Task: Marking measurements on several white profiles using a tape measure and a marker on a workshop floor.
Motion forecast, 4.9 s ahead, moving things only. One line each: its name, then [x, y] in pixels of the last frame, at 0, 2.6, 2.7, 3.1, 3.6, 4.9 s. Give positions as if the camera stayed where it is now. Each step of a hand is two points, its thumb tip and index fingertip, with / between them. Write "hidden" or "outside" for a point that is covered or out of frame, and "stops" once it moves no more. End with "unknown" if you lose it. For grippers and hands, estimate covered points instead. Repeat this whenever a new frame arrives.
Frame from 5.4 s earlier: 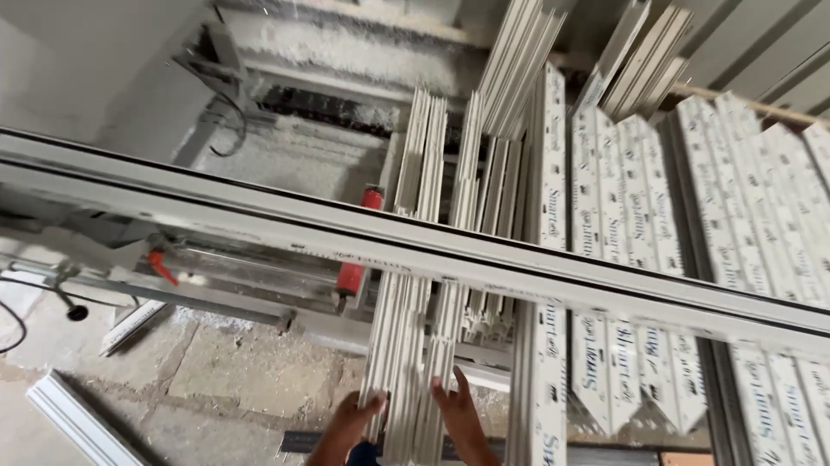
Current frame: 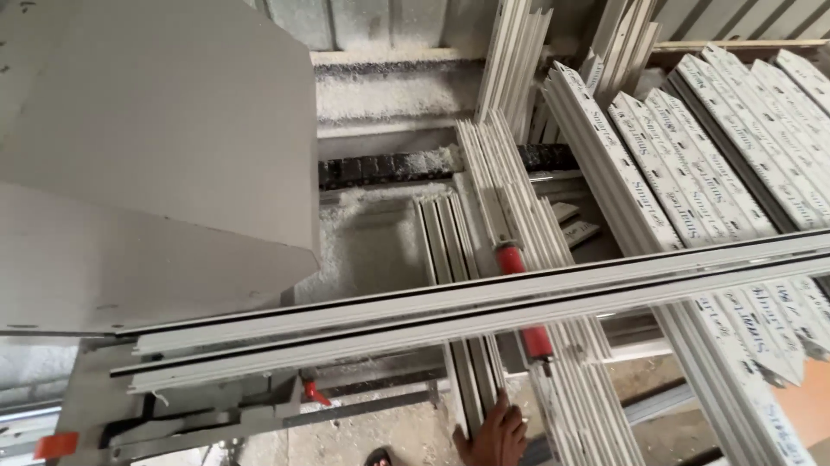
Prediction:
left hand: [460, 419]/[513, 395] outside outside outside outside outside

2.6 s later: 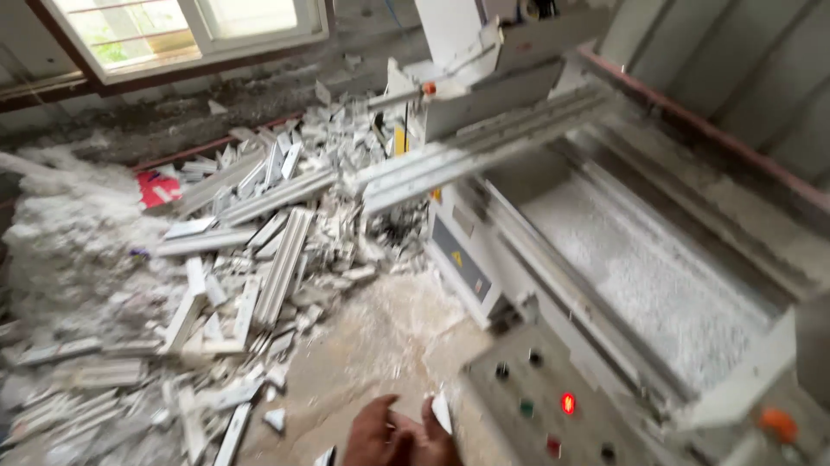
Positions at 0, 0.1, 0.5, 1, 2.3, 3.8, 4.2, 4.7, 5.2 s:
long white profile with printed film: [490, 155] [490, 155] [490, 155] [466, 158] [471, 78] [471, 78] [471, 78] [474, 124] [494, 144]
long white profile with printed film: [482, 142] [482, 142] [482, 142] [482, 142] [470, 138] [481, 130] [482, 149] [479, 162] [489, 163]
long white profile with printed film: [473, 132] [473, 132] [473, 132] [473, 132] [473, 132] [480, 154] [481, 153] [478, 169] [482, 163]
left hand: [405, 428]/[392, 402] [368, 391]/[377, 389] [366, 244]/[393, 269] [361, 238]/[348, 245] [350, 202]/[321, 195] [350, 202]/[322, 204] [318, 226]/[296, 248] [331, 239]/[325, 247] [332, 242]/[332, 252]

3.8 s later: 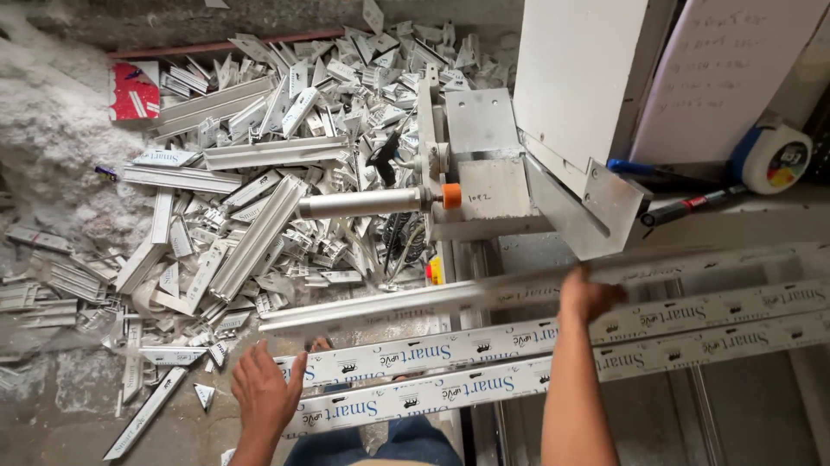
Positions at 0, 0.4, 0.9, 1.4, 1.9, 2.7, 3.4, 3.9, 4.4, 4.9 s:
long white profile with printed film: [571, 368] [571, 368] [536, 369] [566, 342] [569, 355] [566, 349] stops
long white profile with printed film: [551, 335] [544, 327] [534, 327] [552, 307] [555, 319] stops
black marker with red label: [694, 203] [694, 203] [694, 203] [694, 203] [694, 203] [580, 325] [490, 420] [487, 400] [574, 352] [428, 347]
left hand: [300, 356]/[260, 341] [257, 348]/[223, 364] [278, 356]/[274, 351] [282, 353]/[283, 356] [294, 357]/[281, 351] [383, 318]/[381, 301] [466, 404]/[469, 410] [462, 393]/[470, 406] [391, 357]/[387, 351] [327, 351]/[320, 354]
right hand: [567, 252]/[575, 260] [522, 275]/[540, 262] [540, 300]/[571, 275] [577, 326]/[598, 323] [593, 344]/[606, 349] [560, 292]/[541, 273] [483, 401]/[488, 382] [468, 362]/[450, 349] [622, 333]/[539, 323] [412, 343]/[418, 335]

